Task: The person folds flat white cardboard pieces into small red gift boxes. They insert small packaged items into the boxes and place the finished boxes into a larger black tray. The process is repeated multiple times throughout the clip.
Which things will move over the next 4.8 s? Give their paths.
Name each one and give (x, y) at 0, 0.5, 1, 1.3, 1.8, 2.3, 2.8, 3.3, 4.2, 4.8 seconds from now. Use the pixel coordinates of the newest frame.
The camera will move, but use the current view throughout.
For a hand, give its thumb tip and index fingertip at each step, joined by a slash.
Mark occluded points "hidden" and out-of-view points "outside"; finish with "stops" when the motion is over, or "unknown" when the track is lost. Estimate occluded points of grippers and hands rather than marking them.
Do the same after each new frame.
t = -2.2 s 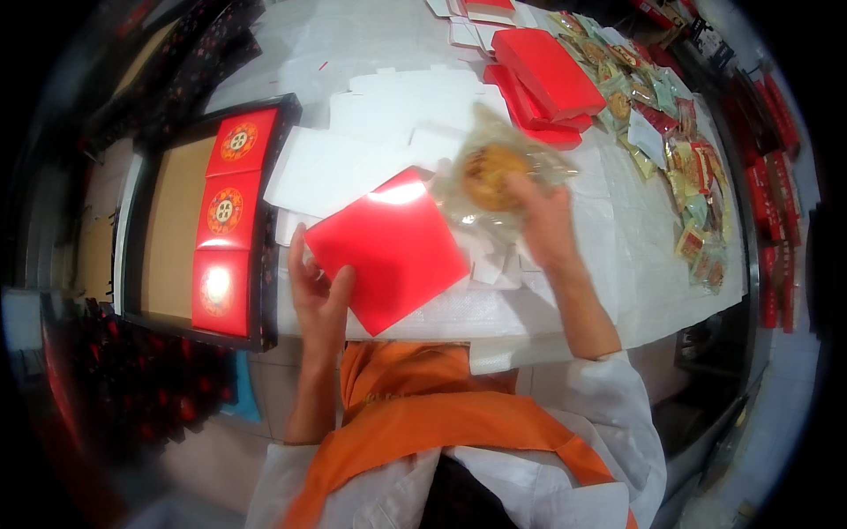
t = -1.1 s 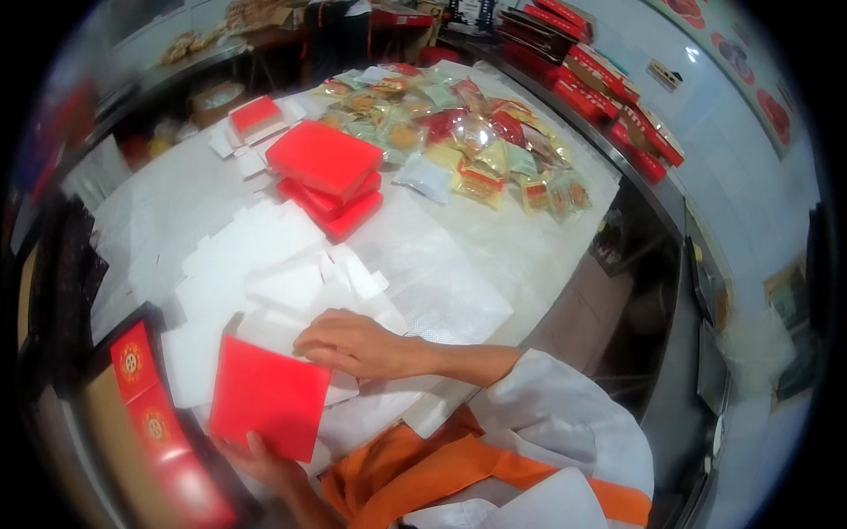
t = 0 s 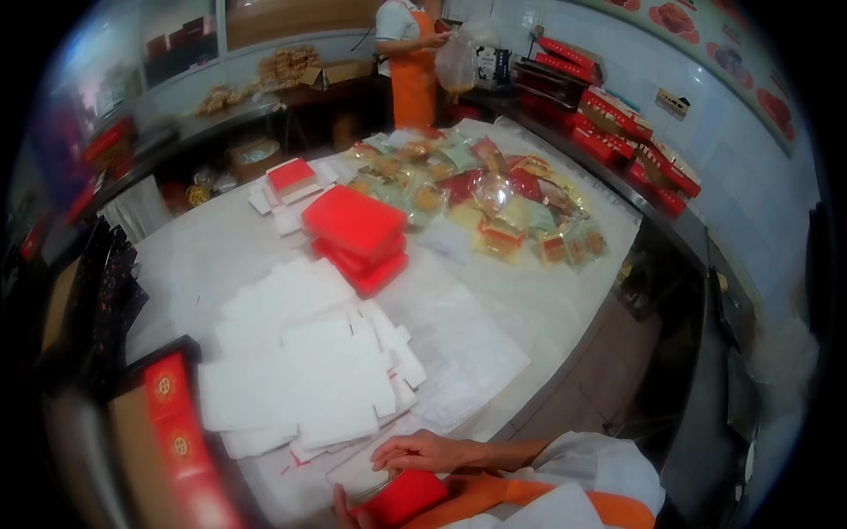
square red gift box: (401, 497) (389, 496) (376, 492) (378, 497) (399, 494) (335, 455) (283, 438) (309, 389) stops
long red gift box: (353, 218) (353, 218) (353, 218) (353, 218) (353, 218) (353, 218) (353, 218) (353, 218) (380, 212) (225, 317)
long red gift box: (357, 254) (357, 254) (357, 254) (357, 254) (357, 254) (357, 254) (357, 254) (357, 254) (347, 250) (168, 376)
left hand: (359, 501)/(358, 488) (340, 498)/(330, 489) (331, 486)/(324, 480) (335, 492)/(330, 482) (356, 497)/(358, 500) (343, 510)/(355, 466) (253, 491)/(267, 458) (301, 343)/(277, 314) (317, 267)/(328, 256) (157, 401)/(159, 367)
right hand: (393, 463)/(377, 459) (396, 464)/(396, 462) (378, 461)/(372, 456) (382, 461)/(377, 460) (409, 472)/(405, 465) (310, 388)/(310, 394) (259, 376)/(254, 372) (408, 193)/(412, 189) (418, 271)/(384, 273) (301, 320)/(285, 330)

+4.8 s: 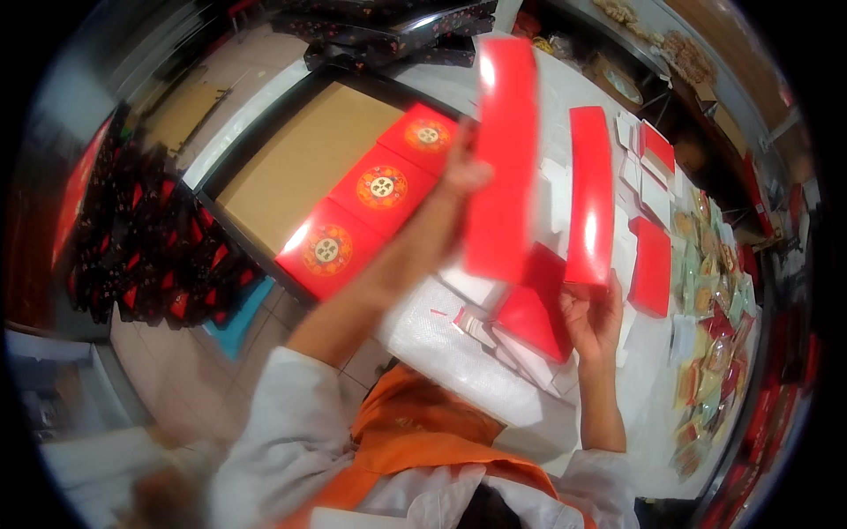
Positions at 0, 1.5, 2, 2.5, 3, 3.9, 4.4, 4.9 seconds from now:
square red gift box: (536, 307) (536, 307) (536, 307) (536, 307) (544, 301) (573, 281) (563, 269) (333, 81)
long red gift box: (590, 196) (475, 220) (264, 193) (282, 194) (297, 193) stops
long red gift box: (503, 159) (363, 121) stops
left hand: (486, 166)/(484, 135) (458, 288)/(452, 203) (264, 220)/(270, 163) (270, 167)/(259, 148) (348, 150)/(341, 129) (540, 355)/(566, 354) (522, 322)/(520, 267) (322, 115)/(293, 99)
right hand: (615, 273)/(593, 257) (526, 271)/(487, 263) (620, 284)/(601, 269) (616, 284)/(603, 274) (584, 316)/(609, 284) (639, 300)/(596, 265) (618, 305)/(576, 275) (531, 255)/(538, 218)

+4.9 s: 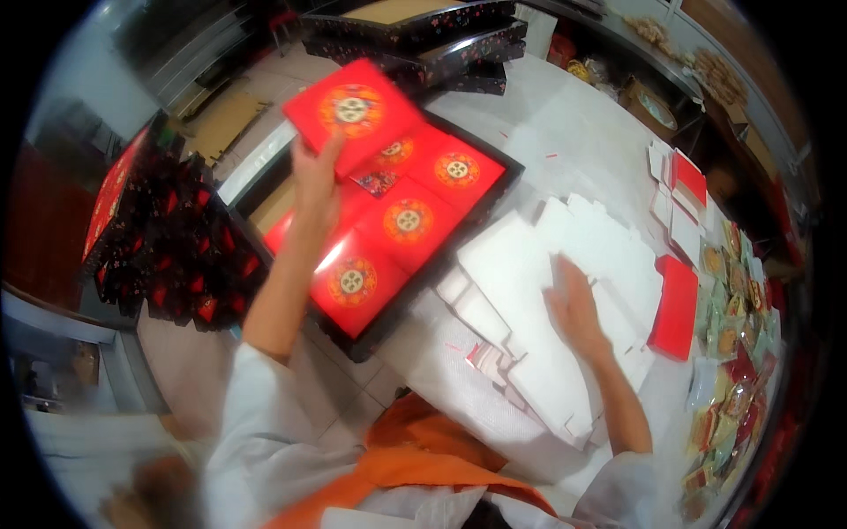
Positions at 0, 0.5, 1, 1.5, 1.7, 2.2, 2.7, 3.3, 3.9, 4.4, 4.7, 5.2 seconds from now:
square red gift box: (352, 114) (347, 129) (331, 125) (328, 126) (334, 126) (359, 123) (365, 119) stops
square red gift box: (556, 317) (556, 317) (556, 317) (556, 317) (556, 317) (556, 317) (556, 317) (556, 317) (565, 349) (629, 371) (589, 395) (558, 427)
left hand: (342, 147)/(314, 130) (330, 130)/(306, 133) (313, 134)/(290, 137) (322, 135)/(314, 140) (329, 135)/(325, 142) (349, 140)/(335, 150) (359, 139)/(348, 119) (465, 273)/(457, 242) (476, 273)/(480, 258) (468, 251)/(469, 239) (430, 282)/(472, 265) (523, 406)/(530, 385)
right hand: (547, 294)/(557, 256) (530, 306)/(535, 273) (531, 304)/(534, 276) (525, 302)/(527, 275) (526, 301)/(528, 275) (527, 300)/(528, 275) (543, 303)/(543, 282) (613, 388)/(634, 370) unknown

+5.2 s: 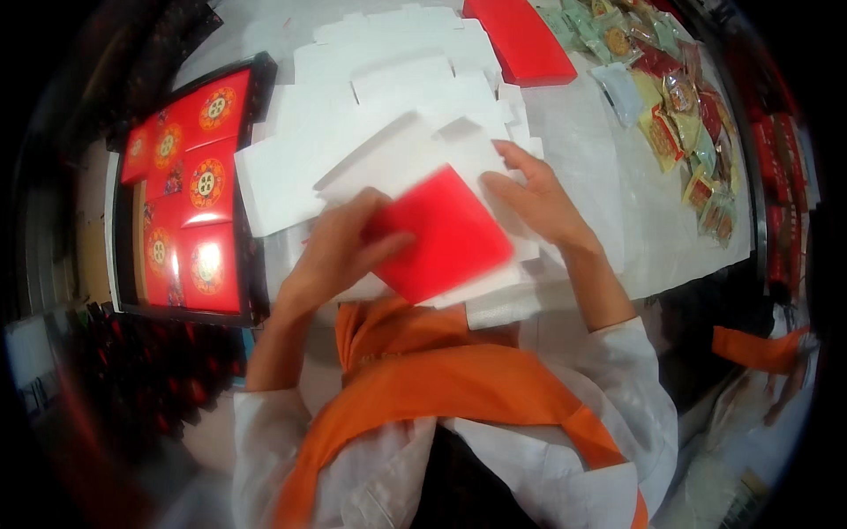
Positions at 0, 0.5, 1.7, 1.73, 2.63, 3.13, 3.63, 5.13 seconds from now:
square red gift box: (437, 233) (425, 234) (421, 276) (421, 276) (424, 298) (424, 297) (426, 292) (437, 273)
left hand: (399, 238)/(388, 212) (400, 219)/(380, 215) (393, 258)/(385, 260) (393, 258)/(386, 259) (412, 271)/(412, 263) (412, 272)/(415, 260) (406, 266)/(411, 255) (374, 246)/(336, 198)
right hand: (491, 175)/(481, 147) (478, 197)/(454, 187) (453, 225)/(433, 215) (451, 228)/(432, 217) (446, 272)/(427, 241) (447, 270)/(422, 242) (463, 268)/(436, 242) (470, 279)/(490, 204)

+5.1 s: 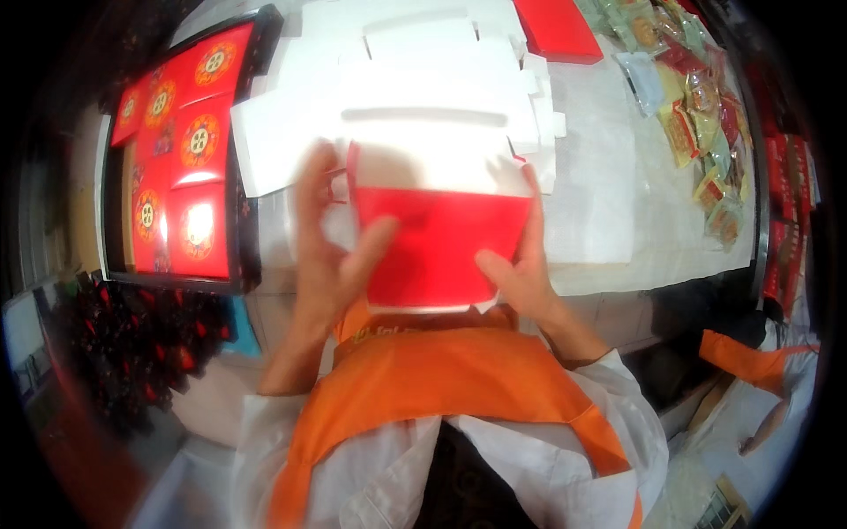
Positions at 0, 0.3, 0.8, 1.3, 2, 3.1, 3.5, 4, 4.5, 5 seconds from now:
square red gift box: (439, 243) (435, 299) (431, 294) (431, 293) (407, 238) (402, 166) (407, 171) (407, 174) (429, 304) (427, 308)
yellow mooncake packet: (679, 135) (679, 135) (679, 135) (679, 135) (679, 135) (501, 83) (469, 85) (436, 93) hidden hidden
left hand: (380, 211)/(341, 156) (377, 262)/(384, 247) (401, 259)/(378, 243) (394, 257)/(390, 258) (346, 230)/(318, 192) (348, 184)/(316, 154) (356, 187)/(335, 160) (357, 209)/(326, 173) (388, 305)/(386, 261) (381, 275)/(366, 270)
right hand: (481, 254)/(507, 175) (485, 259)/(475, 239) (490, 246)/(485, 229) (476, 241)/(462, 242) (601, 150)/(601, 133) (521, 68)/(513, 49) (491, 74)/(496, 64) (500, 154)/(474, 144) (460, 251)/(443, 239) (481, 263)/(473, 255)

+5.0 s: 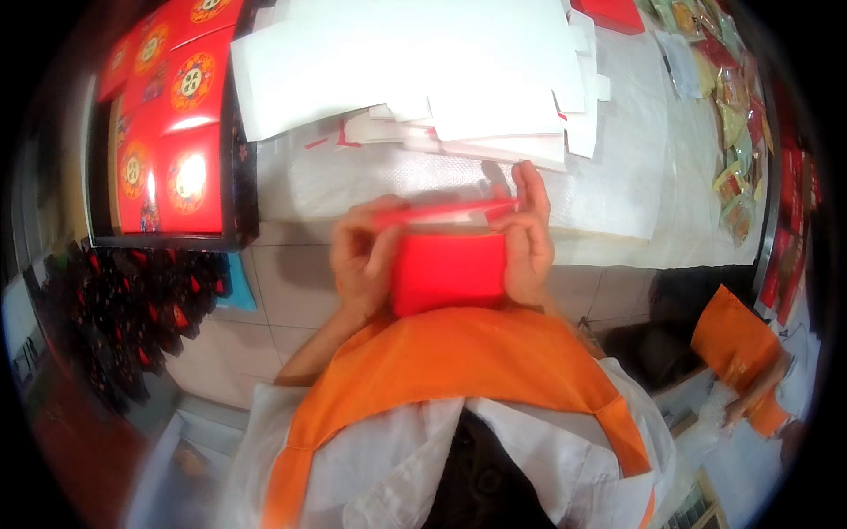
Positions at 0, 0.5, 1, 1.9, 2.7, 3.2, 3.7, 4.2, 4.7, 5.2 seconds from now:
square red gift box: (449, 267) (448, 258) (446, 258) (449, 259) (448, 258) (447, 262) (451, 194) (83, 146) (107, 138) (106, 129)
left hand: (398, 228)/(382, 222) (417, 227)/(410, 208) (409, 232)/(413, 215) (405, 231)/(414, 196) (401, 226)/(414, 216) (404, 236)/(416, 232) (409, 306)/(467, 228) (109, 173)/(73, 143) (120, 156)/(99, 136) (126, 129)/(99, 126)
right hand: (510, 222)/(502, 212) (496, 215)/(495, 199) (503, 209)/(494, 208) (503, 213)/(493, 207) (509, 199)/(489, 214) (489, 231)/(489, 232) (537, 77)/(524, 88) outside (465, 21)/outside (464, 21)/(452, 3)

